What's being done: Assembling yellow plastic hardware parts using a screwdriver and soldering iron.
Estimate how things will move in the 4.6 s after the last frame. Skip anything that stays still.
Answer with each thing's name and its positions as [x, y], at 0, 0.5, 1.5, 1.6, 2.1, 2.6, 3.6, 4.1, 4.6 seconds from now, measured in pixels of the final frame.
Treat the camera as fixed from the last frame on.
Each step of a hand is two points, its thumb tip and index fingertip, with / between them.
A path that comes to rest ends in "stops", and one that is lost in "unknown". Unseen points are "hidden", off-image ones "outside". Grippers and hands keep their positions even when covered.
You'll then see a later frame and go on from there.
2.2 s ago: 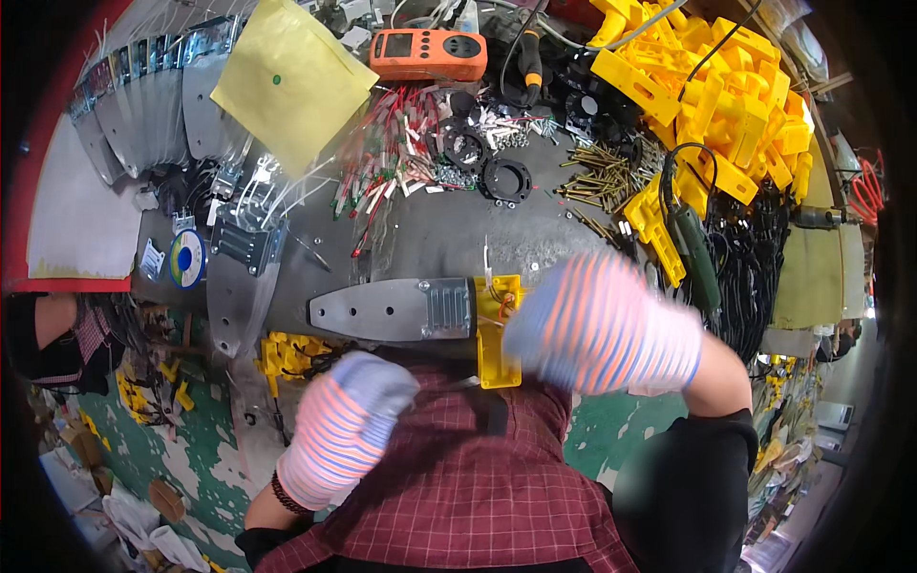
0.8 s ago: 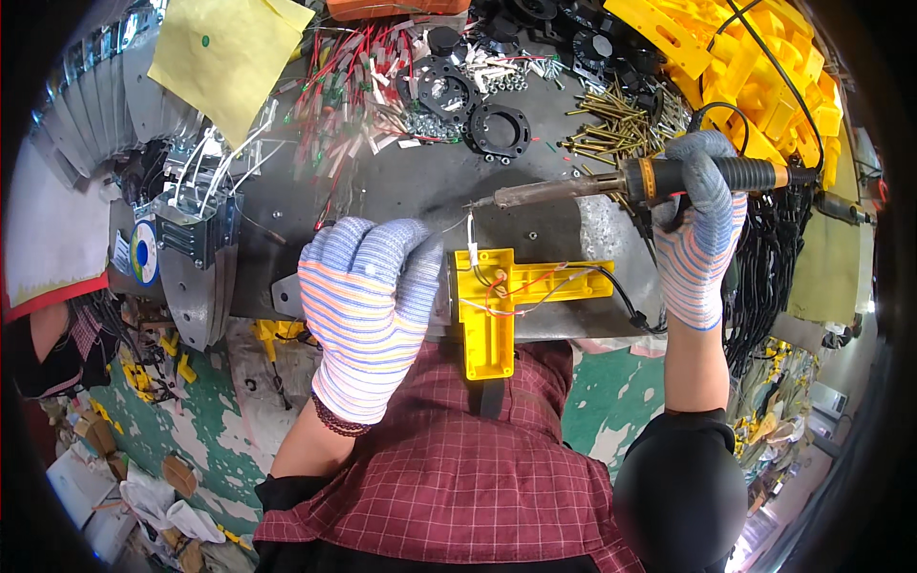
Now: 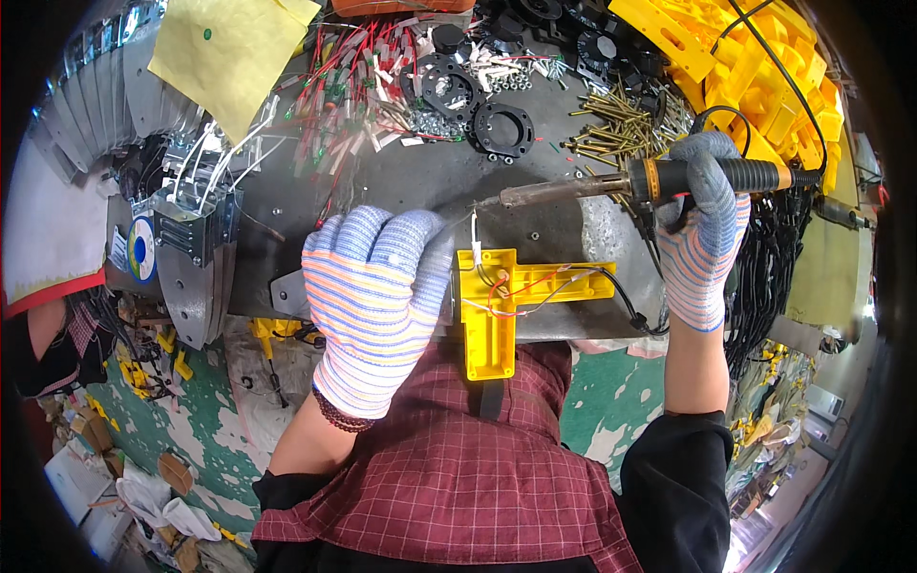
black and orange soldering iron: [649, 179] [661, 175] [733, 262] [732, 263] [733, 270] [738, 282] [707, 378] [670, 375] [667, 381]
thin piece of solder wire: [460, 219] [451, 213] [551, 300] [551, 302] [551, 301] [556, 310] [523, 335] [518, 315] [518, 316]
left hand: [429, 236]/[424, 227] [415, 232]/[412, 226] [519, 317]/[511, 307] [519, 317]/[511, 307] [518, 321]/[511, 309] [523, 329]/[518, 315] [492, 361]/[489, 347] [492, 352]/[493, 327] [493, 340]/[494, 328]
right hand: [699, 164]/[691, 145] [708, 160]/[699, 145] [772, 231]/[761, 217] [770, 231]/[762, 218] [771, 241]/[761, 227] [779, 259]/[767, 248] [752, 374]/[759, 338] [703, 364]/[728, 329] [702, 370]/[730, 333]

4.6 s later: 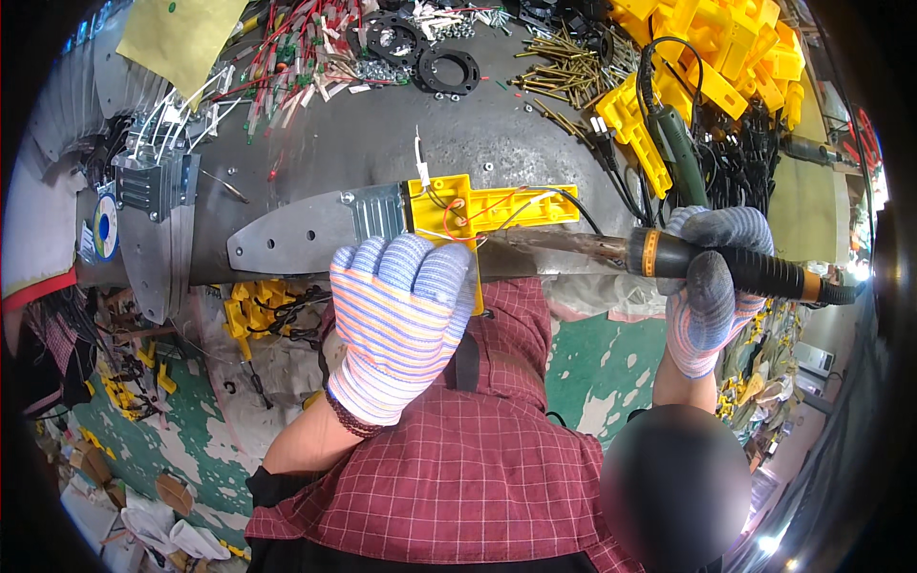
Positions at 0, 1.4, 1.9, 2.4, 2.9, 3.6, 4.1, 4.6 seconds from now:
black and orange soldering iron: [649, 254] outside outside outside hidden hidden hidden hidden
yellow plastic housing with metal blade: [440, 212] [440, 212] [442, 206] [449, 196] stops
left hand: [456, 276]/[455, 258] [401, 343]/[400, 324] [461, 293]/[461, 262] [455, 251]/[468, 221] [453, 232]/[452, 215] [454, 235]/[456, 221] [461, 239]/[460, 219] [459, 241]/[458, 217]
right hand: [688, 266]/[710, 225] outside outside [542, 227]/[546, 206] [509, 233]/[503, 209] [514, 237]/[523, 221] stops

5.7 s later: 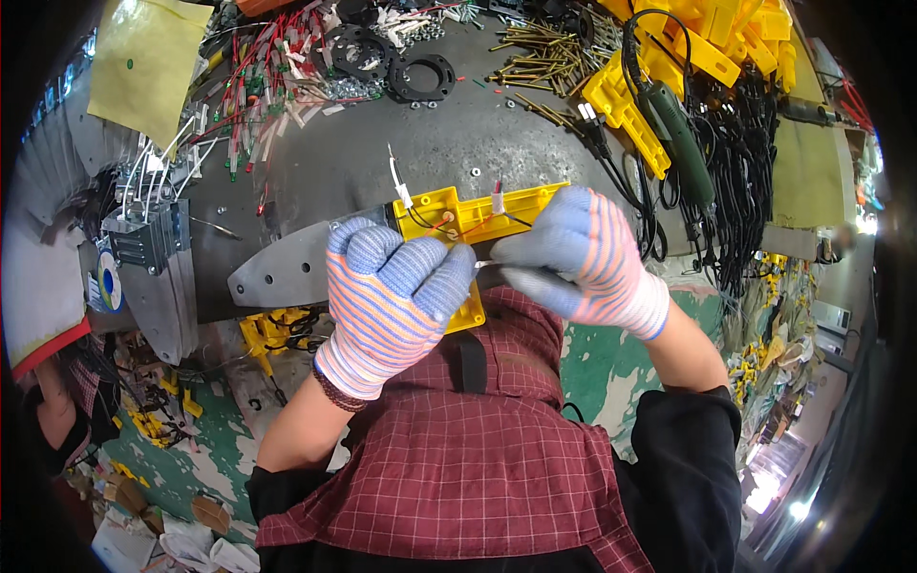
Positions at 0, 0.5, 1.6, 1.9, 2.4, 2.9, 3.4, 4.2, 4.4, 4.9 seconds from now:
yellow plastic housing with metal blade: [430, 222] [431, 223] [430, 222] [429, 221] [430, 220] [429, 219] [428, 216] [441, 402] [454, 323] [400, 224]
black power cord: [524, 223] hidden [546, 280] [537, 277] [556, 279] [575, 281] [595, 283] [638, 232] [644, 230] [569, 188]
left hand: [444, 279]/[461, 257] [433, 289]/[449, 270] [445, 295]/[447, 272] [446, 298]/[450, 270] [448, 288]/[449, 261] [445, 287]/[447, 263] [439, 290]/[450, 263] [388, 417]/[409, 363] [399, 393]/[391, 291] [354, 286]/[337, 203]
right hand: [520, 268]/[515, 253] [524, 263]/[507, 220] [538, 232]/[528, 209] [535, 241]/[528, 219] [535, 226]/[531, 206] [524, 220]/[522, 196] [573, 126]/[570, 98] [601, 234]/[603, 214] [608, 224]/[607, 209] [566, 196]/[566, 172]

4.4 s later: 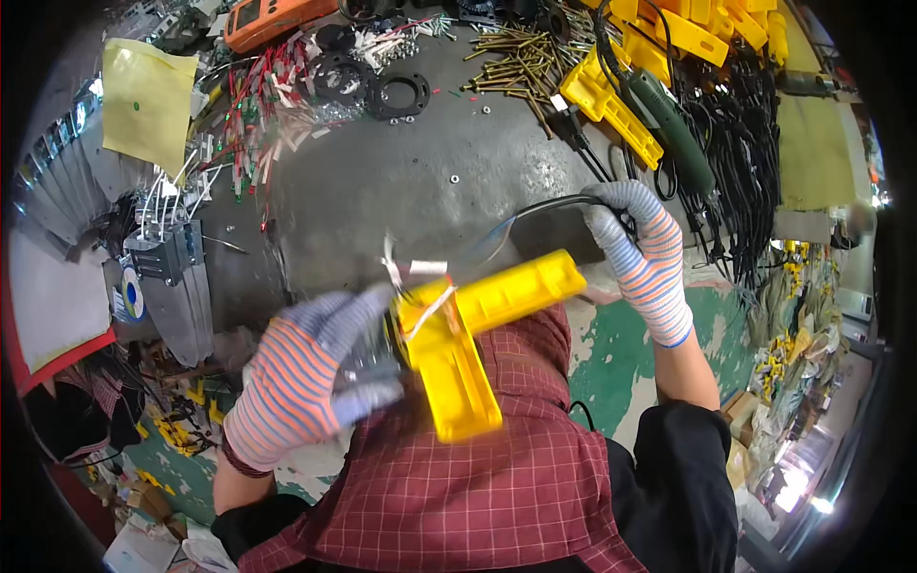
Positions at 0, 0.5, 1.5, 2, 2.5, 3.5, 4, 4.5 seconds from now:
yellow plastic housing with metal blade: [433, 324] [380, 235] [371, 225] [371, 225] [371, 225] [371, 225] [374, 225] [379, 227]
black power cord: [625, 219] [547, 185] [496, 165] [522, 167] [531, 180] [563, 199] [563, 199] [568, 231]
small metal thermostat switch: hidden hidden [139, 258] [133, 251] [69, 408] hidden hidden hidden
left hand: [390, 393]/[379, 297] [349, 294]/[325, 220] [113, 335]/[104, 333] [144, 256]/[136, 237] [67, 387]/[52, 386] [340, 332]/[323, 318] [347, 290]/[305, 218] [341, 292]/[299, 224]
right hand: [590, 217]/[589, 203] [549, 194]/[544, 169] [525, 211]/[506, 181] [544, 225]/[522, 200] [539, 234]/[526, 210] [530, 330]/[510, 306] [575, 279]/[566, 257] [547, 283]/[521, 262]

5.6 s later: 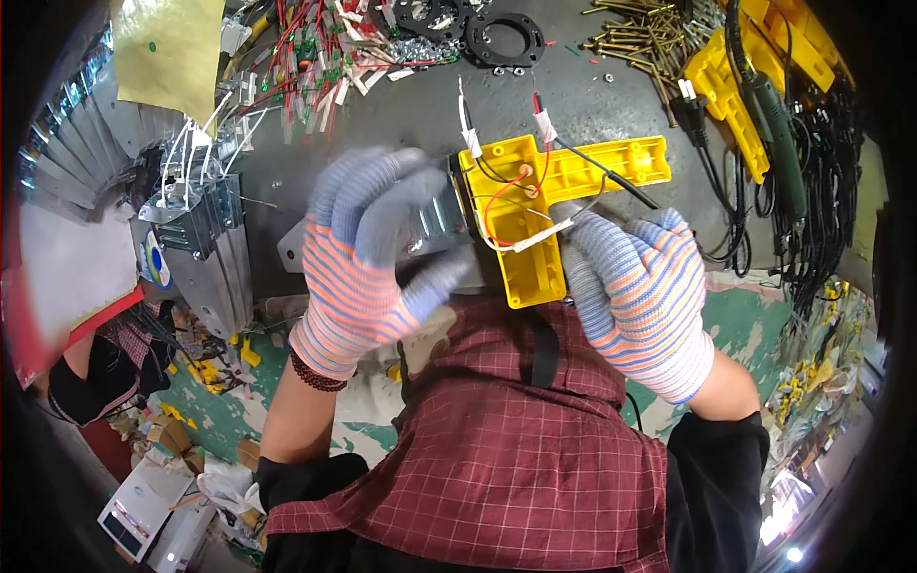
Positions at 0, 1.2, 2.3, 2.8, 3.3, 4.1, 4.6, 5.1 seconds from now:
yellow plastic housing with metal blade: [504, 183] [507, 161] [513, 159] [512, 159] [511, 158] [507, 162] stops
black power cord: [652, 205] [608, 199] stops
small metal thermostat switch: hidden hidden [584, 269] [578, 271] [572, 263] [562, 251] [536, 258] [526, 241]
left hand: [456, 257]/[445, 176] [463, 208]/[487, 173] [476, 213]/[497, 176] [481, 210]/[494, 179] [470, 223]/[496, 179] [472, 215]/[491, 178] [473, 219]/[499, 175] [461, 214]/[494, 167]
right hand: [587, 263]/[572, 211] [534, 259]/[528, 238] [572, 289]/[588, 222] [585, 294]/[576, 239] [578, 291]/[528, 270] [582, 288]/[546, 261] [565, 295]/[530, 272] [549, 274]/[541, 241]

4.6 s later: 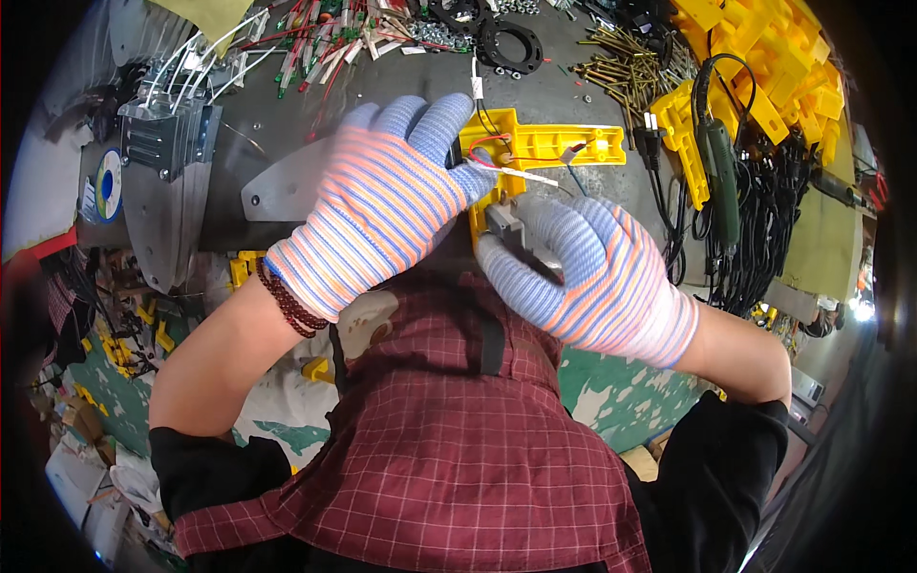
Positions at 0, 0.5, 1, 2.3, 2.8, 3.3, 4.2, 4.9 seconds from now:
small metal thermostat switch: [516, 229] [499, 220] [495, 221] [508, 227] [514, 222] [514, 217] [506, 226] [506, 226]
left hand: [440, 200]/[475, 161] [431, 193]/[473, 153] [427, 188]/[465, 145] [481, 254]/[491, 220] [484, 260]/[502, 243] [487, 246]/[504, 235] [447, 323]/[455, 302] [323, 394]/[312, 382]
right hand: [529, 273]/[503, 245] [508, 259]/[510, 223] [479, 266]/[496, 226] [539, 223]/[560, 201] [527, 208]/[527, 185] [535, 219]/[520, 194] [572, 214]/[573, 168] [378, 414]/[349, 381]

